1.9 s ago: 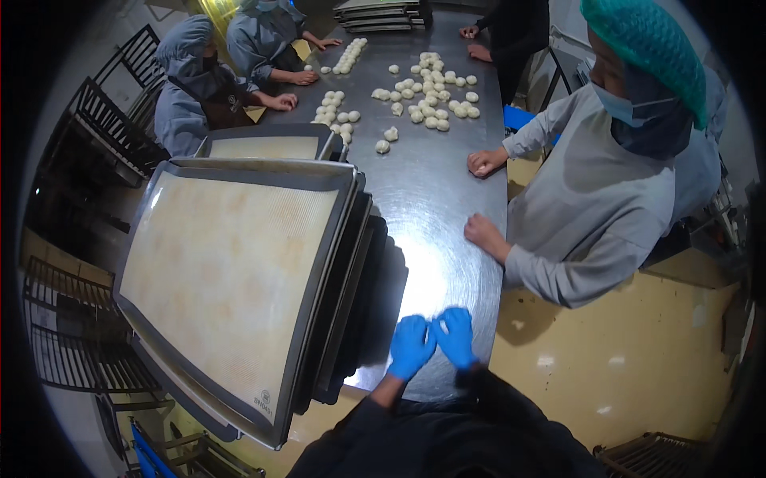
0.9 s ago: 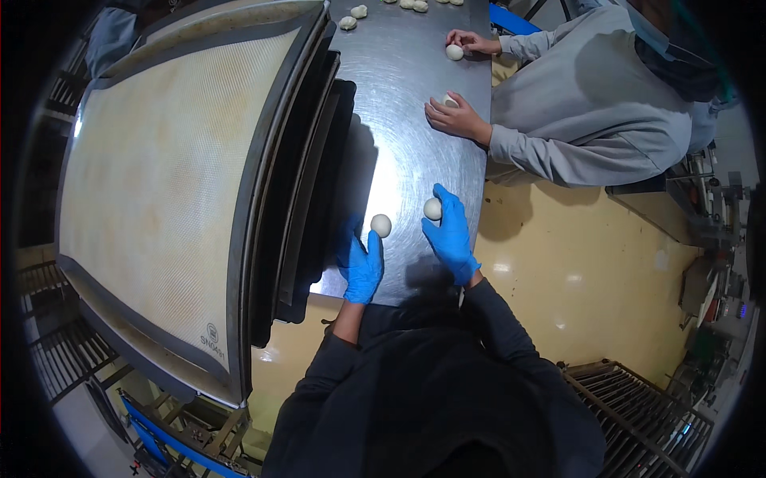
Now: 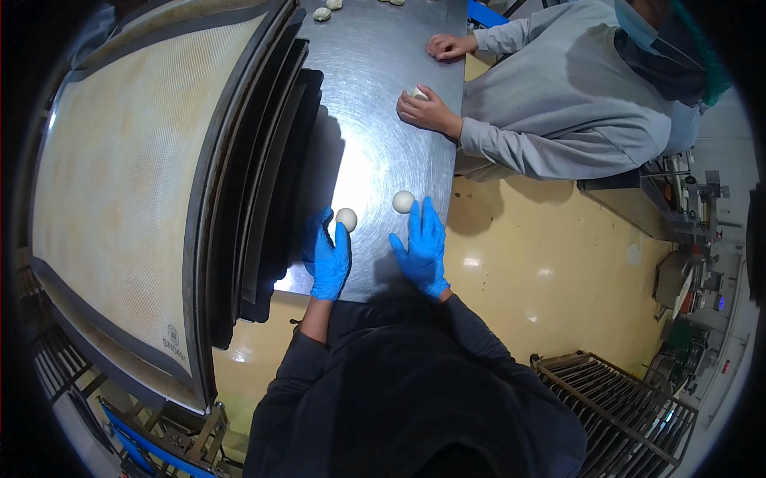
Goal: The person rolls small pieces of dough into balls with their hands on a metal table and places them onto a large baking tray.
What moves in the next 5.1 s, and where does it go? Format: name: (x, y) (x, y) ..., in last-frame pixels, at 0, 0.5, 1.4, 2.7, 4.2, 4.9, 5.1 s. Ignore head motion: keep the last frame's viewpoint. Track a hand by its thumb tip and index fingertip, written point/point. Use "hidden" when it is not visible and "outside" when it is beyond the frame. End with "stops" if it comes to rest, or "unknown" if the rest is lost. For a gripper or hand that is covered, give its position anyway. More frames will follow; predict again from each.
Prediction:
white dough ball: (346, 220) (345, 220) (345, 220) (351, 132) (289, 10) stops
white dough ball: (403, 202) (403, 201) (402, 202) (368, 148) (303, 12) stops
white dough ball: (334, 4) (334, 4) (334, 4) (334, 4) (325, 25) (373, 213) (371, 223)
white dough ball: (322, 14) (322, 14) (322, 14) (322, 14) hidden (395, 256) (399, 255)
left hand: (339, 224)/(329, 212) (341, 224)/(330, 213) (339, 223)/(329, 213) (335, 243)/(329, 233) (328, 259)/(325, 248) (363, 233)/(359, 204) (375, 231)/(375, 211)
right hand: (394, 237)/(419, 204) (392, 236)/(421, 201) (399, 218)/(403, 186) (350, 155)/(349, 134) (313, 57)/(312, 38) (382, 243)/(370, 221) (389, 237)/(376, 220)

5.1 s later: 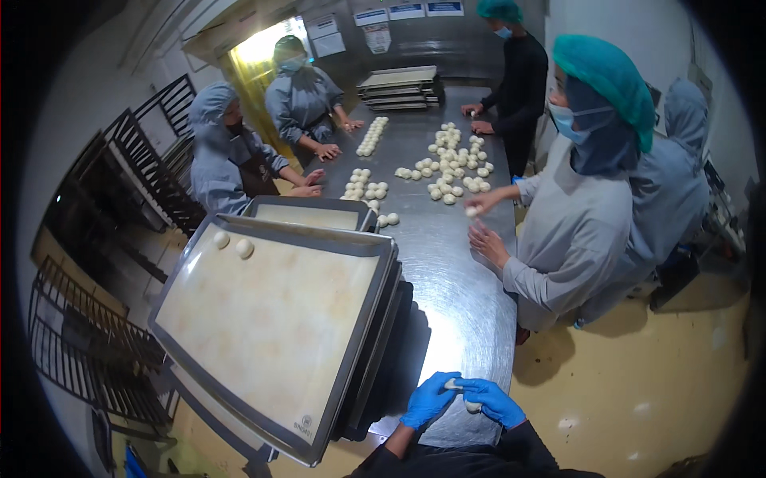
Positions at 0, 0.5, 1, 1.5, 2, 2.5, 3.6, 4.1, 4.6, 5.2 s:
white dough ball: (452, 384) (436, 379) (440, 379) hidden hidden hidden hidden hidden hidden hidden
white dough ball: (473, 405) (465, 383) hidden hidden hidden hidden hidden hidden hidden hidden
left hand: (456, 390)/(457, 376) (444, 376)/(437, 365) (448, 373)/(442, 374) (452, 372)/(443, 379) (450, 371)/(444, 375) (450, 390)/(447, 388) (444, 393)/(437, 394) (453, 378)/(448, 375) (453, 375)/(450, 371) (456, 386)/(453, 381)
right hand: (467, 394)/(458, 382) (459, 380)/(463, 376) (456, 377)/(463, 379) (462, 364)/(468, 374) (463, 366)/(468, 373) (455, 389)/(457, 386) (439, 384)/(445, 385) (456, 360)/(463, 364) (463, 356)/(470, 362) (454, 369)/(462, 372)

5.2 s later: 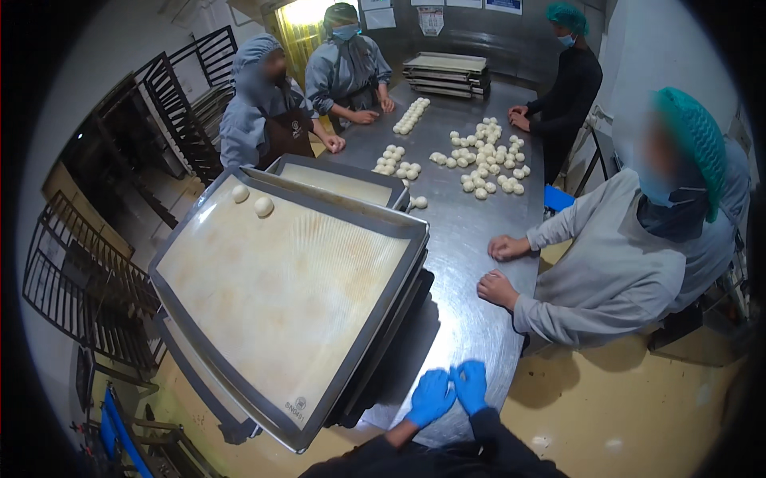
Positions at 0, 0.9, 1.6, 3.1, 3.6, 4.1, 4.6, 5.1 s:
white dough ball: hidden (455, 377) (428, 393) (429, 405) (433, 374) (443, 405) (416, 395) (439, 381)
white dough ball: hidden hidden hidden hidden (481, 360) (465, 388) (494, 371) (469, 373)
left hand: (449, 387)/(447, 381) (458, 376)/(452, 373) (443, 393)/(439, 389) (438, 401)/(436, 394) (442, 385)/(440, 377) (445, 399)/(441, 389) (431, 397)/(426, 390) (445, 380)/(435, 367)
right hand: (451, 369)/(459, 373) (463, 351)/(470, 356) (478, 365)/(484, 369) (475, 377)/(483, 382) (473, 359)/(479, 366) (458, 374)/(466, 376) (481, 365)/(486, 368) (465, 368)/(479, 359)

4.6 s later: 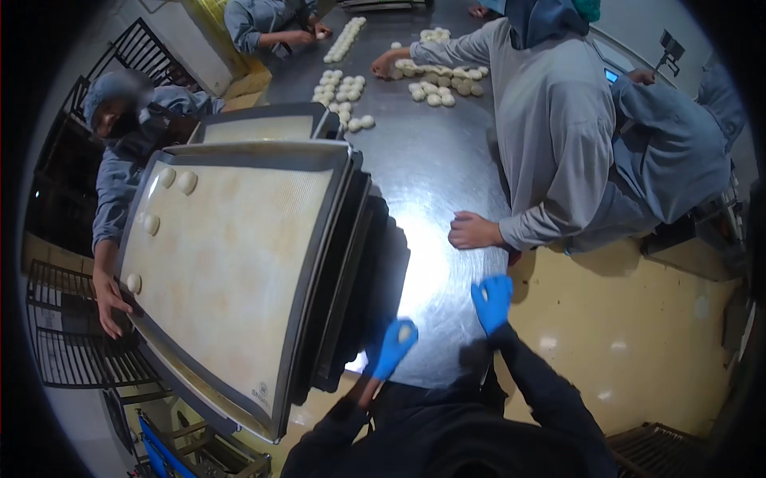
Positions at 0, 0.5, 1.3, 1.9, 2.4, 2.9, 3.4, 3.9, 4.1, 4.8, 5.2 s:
white dough ball: (405, 333) (426, 315) (407, 324) (404, 327) (374, 111) (357, 113) stops
white dough ball: (485, 293) (458, 300) (419, 335) hidden hidden hidden (371, 110) stops
white dough ball: hidden hidden hidden hidden hidden hidden (404, 101) (404, 101) (406, 98) (406, 287) (412, 275)
left hand: (421, 333)/(416, 325) (433, 312)/(419, 300) (407, 330)/(398, 311) (397, 342)/(384, 326) (406, 348)/(393, 334) (409, 356)/(402, 338) (404, 342)/(396, 331) (398, 344)/(394, 341) (399, 340)/(394, 336) (404, 326)/(400, 320) (532, 421)/(541, 399)
right hand: (469, 289)/(475, 292) (452, 295)/(465, 284) (418, 337)/(419, 313) (414, 329)/(404, 317) (381, 120)/(377, 109) (359, 121)/(357, 111) (361, 125)/(358, 122) (366, 117)/(369, 107) (400, 111)/(407, 101) (403, 294)/(401, 273) (494, 287)/(488, 298)

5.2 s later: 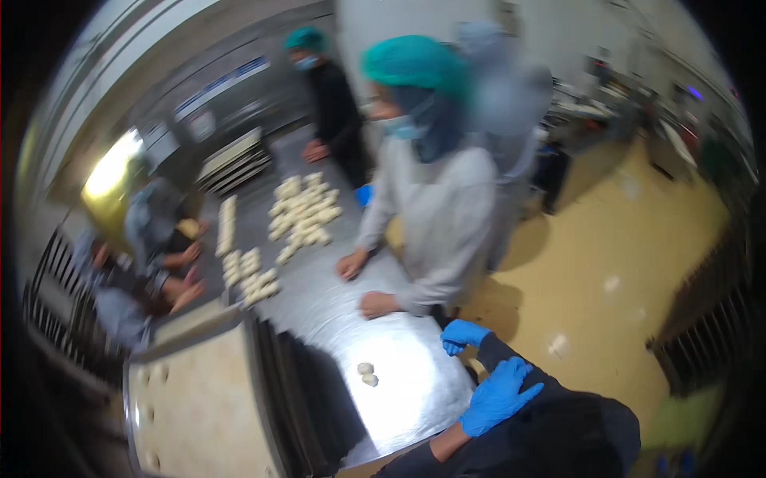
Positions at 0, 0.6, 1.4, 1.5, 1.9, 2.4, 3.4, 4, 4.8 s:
white dough ball: (365, 369) (365, 369) (365, 369) (365, 369) (365, 369) (365, 369) hidden (365, 388) hidden
white dough ball: (370, 380) (370, 380) (370, 380) (370, 380) (370, 380) (370, 380) hidden (417, 357) hidden
left hand: (533, 382)/(524, 364) (616, 415)/(608, 418) (626, 456)/(623, 450) (620, 464)/(620, 460) (482, 393)/(470, 384) (346, 382)/(358, 381) (377, 362)/(373, 359) (377, 385)/(368, 387) (408, 412)/(402, 412)
right hand: (437, 336)/(439, 347) (575, 363)/(576, 366) (625, 340)/(620, 339) (623, 334)/(615, 332) (468, 372)/(463, 362) (368, 466)/(370, 457) (383, 384)/(384, 373) (409, 362)/(416, 357) (432, 382)/(438, 378)

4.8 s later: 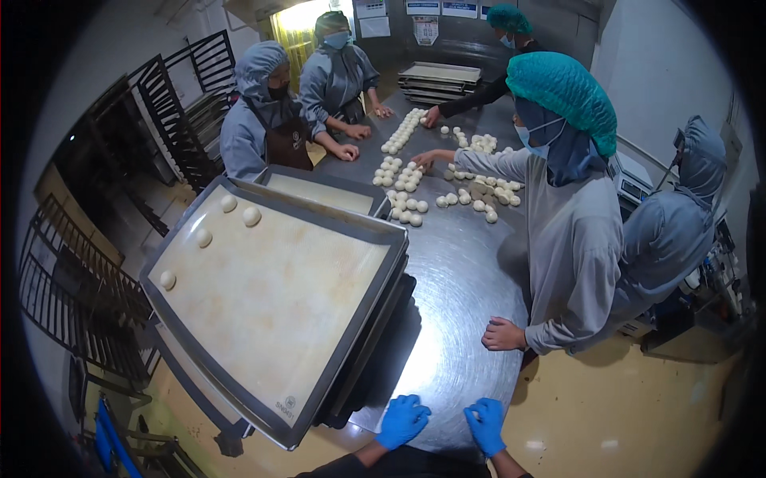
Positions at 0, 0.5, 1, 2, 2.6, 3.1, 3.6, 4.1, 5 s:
white dough ball: hidden hidden (416, 405) (420, 369) (418, 387) (415, 401) (404, 390) (418, 374) (439, 385)
white dough ball: hidden hidden (489, 397) (483, 357) (485, 378) (487, 395) (488, 379) (477, 380) (458, 382)
left hand: (427, 411)/(423, 407) (427, 412)/(425, 407) (425, 400)/(422, 398) (434, 375)/(429, 370) (441, 396)/(438, 393) (426, 399)/(422, 395) (422, 388)/(419, 382) (427, 378)/(424, 372) (444, 385)/(439, 379)
right hand: (468, 405)/(474, 406) (466, 402)/(472, 405) (477, 389)/(483, 392) (475, 359)/(480, 364) (459, 389)/(466, 391) (475, 386)/(480, 389) (480, 375)/(486, 378) (468, 366)/(474, 369) (453, 377)/(458, 379)

